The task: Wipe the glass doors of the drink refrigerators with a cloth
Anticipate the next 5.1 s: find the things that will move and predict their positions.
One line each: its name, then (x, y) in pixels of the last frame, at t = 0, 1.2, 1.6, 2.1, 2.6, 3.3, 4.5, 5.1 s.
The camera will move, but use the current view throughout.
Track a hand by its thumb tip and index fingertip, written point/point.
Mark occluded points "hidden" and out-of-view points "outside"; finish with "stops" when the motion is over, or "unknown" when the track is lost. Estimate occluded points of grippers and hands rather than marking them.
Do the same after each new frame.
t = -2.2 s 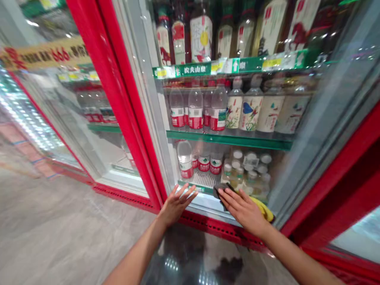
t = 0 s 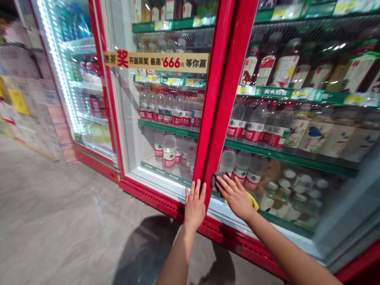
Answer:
gray and yellow cleaning cloth: (232, 190) (228, 191) (229, 180) (229, 183) (239, 194) (251, 208) (331, 226) outside
left hand: (199, 202)/(206, 184) (197, 196)/(200, 178) (198, 194)/(199, 176) (195, 193)/(197, 174) (201, 192)/(205, 173) (225, 200)/(236, 184) (275, 215)/(292, 202) (288, 216)/(311, 205)
right hand: (223, 197)/(215, 187) (214, 196)/(209, 193) (213, 188)/(205, 183) (214, 193)/(212, 181) (233, 202)/(224, 194) (244, 218)/(236, 211) (332, 236)/(324, 221) (377, 235)/outside

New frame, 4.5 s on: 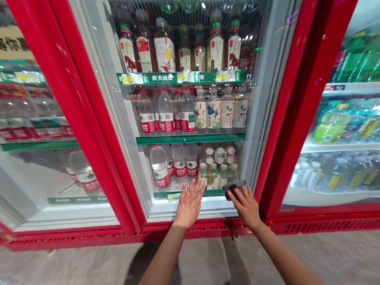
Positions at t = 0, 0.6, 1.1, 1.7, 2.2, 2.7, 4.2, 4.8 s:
gray and yellow cleaning cloth: (235, 190) (261, 170) (262, 164) (245, 167) (245, 174) (236, 179) (194, 191) (172, 172)
left hand: (200, 200)/(206, 184) (209, 196)/(217, 181) (207, 193)/(216, 179) (205, 191)/(209, 174) (200, 190)/(203, 173) (188, 190)/(190, 172) (151, 206)/(158, 185) (134, 212)/(137, 189)
right hand: (239, 197)/(228, 190) (259, 183)/(260, 170) (258, 177)/(263, 161) (246, 178)/(242, 163) (243, 181)/(238, 170) (234, 185)/(226, 175) (187, 198)/(173, 198) (165, 182)/(151, 178)

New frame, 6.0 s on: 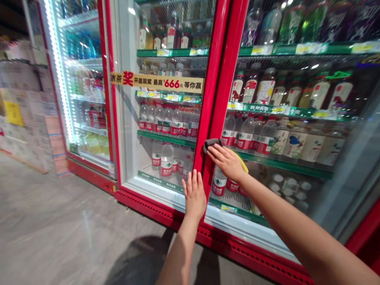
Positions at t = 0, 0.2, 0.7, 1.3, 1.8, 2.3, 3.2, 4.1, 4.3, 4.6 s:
gray and yellow cleaning cloth: (223, 154) (223, 193) (227, 152) (242, 163) (271, 165) (293, 180) (339, 195) (368, 207) (376, 187) (370, 187)
left hand: (200, 191)/(200, 173) (197, 191)/(196, 173) (203, 191)/(205, 171) (212, 191)/(217, 171) (227, 191)/(235, 173) (239, 191)/(248, 173) (276, 203)/(288, 185) (280, 206)/(294, 189) (278, 204)/(292, 188) (276, 200)/(288, 183)
right hand: (217, 161)/(206, 154) (213, 203)/(205, 198) (220, 160)/(213, 153) (237, 174)/(228, 165) (266, 176)/(256, 165) (287, 189)/(284, 172) (339, 207)/(327, 188) (366, 208)/outside (363, 194)/(372, 175) (357, 195)/(367, 176)

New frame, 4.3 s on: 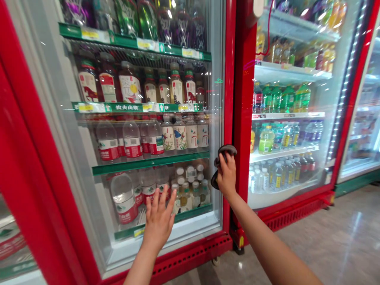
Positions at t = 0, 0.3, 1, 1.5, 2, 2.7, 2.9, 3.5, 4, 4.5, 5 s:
gray and yellow cleaning cloth: (223, 162) (221, 165) (203, 164) (180, 170) (150, 173) (99, 209) (66, 214) (63, 185) (57, 163) (20, 86) (71, 154)
left hand: (175, 212)/(176, 192) (172, 210)/(171, 190) (154, 213)/(153, 192) (139, 223)/(138, 198) (116, 240)/(114, 212) (80, 251)/(58, 228) (64, 257)/(22, 242) (63, 255)/(21, 239) (52, 254)/(14, 232) (14, 189)/outside (33, 190)/(9, 147)
right hand: (221, 170)/(219, 155) (219, 173)/(216, 158) (195, 173)/(192, 159) (171, 183)/(169, 167) (146, 189)/(134, 175) (92, 227)/(71, 226) (62, 228)/(29, 233) (54, 202)/(22, 201) (46, 182)/(11, 176) (6, 100)/outside (56, 174)/(44, 159)

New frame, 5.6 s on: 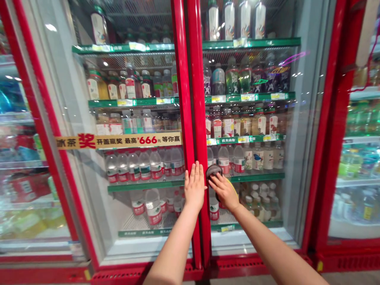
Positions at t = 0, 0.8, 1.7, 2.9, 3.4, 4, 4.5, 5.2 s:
gray and yellow cleaning cloth: (216, 177) (233, 169) (270, 171) (299, 171) (314, 167) (311, 170) (302, 168) (292, 152)
left hand: (203, 185)/(202, 165) (206, 185)/(211, 168) (242, 190)/(246, 170) (266, 188)/(275, 171) (265, 188)/(274, 170) (266, 187)/(275, 170) (266, 188)/(275, 171) (244, 189)/(251, 172)
right hand: (217, 189)/(207, 183) (235, 184)/(225, 175) (266, 184)/(261, 171) (296, 182)/(287, 168) (309, 176)/(314, 160) (308, 176)/(307, 160) (300, 177)/(292, 163) (284, 163)/(283, 148)

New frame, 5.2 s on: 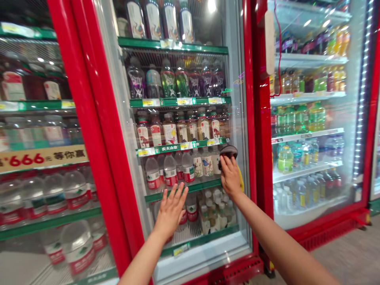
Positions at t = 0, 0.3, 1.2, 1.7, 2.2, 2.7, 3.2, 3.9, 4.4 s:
gray and yellow cleaning cloth: (230, 161) (229, 170) (203, 176) (187, 186) (157, 187) (139, 194) (140, 186) (159, 172) (185, 173)
left hand: (185, 209)/(188, 189) (175, 218)/(176, 190) (171, 220)/(176, 193) (139, 237)/(138, 209) (132, 243)/(131, 208) (136, 243)/(133, 212) (127, 239)/(112, 209) (130, 216)/(121, 185) (144, 206)/(140, 175)
right hand: (225, 172)/(221, 158) (227, 180)/(219, 167) (202, 183)/(186, 175) (184, 195)/(166, 190) (147, 201)/(134, 198) (132, 205)/(115, 205) (133, 193)/(113, 192) (151, 183)/(135, 176) (178, 179)/(165, 168)

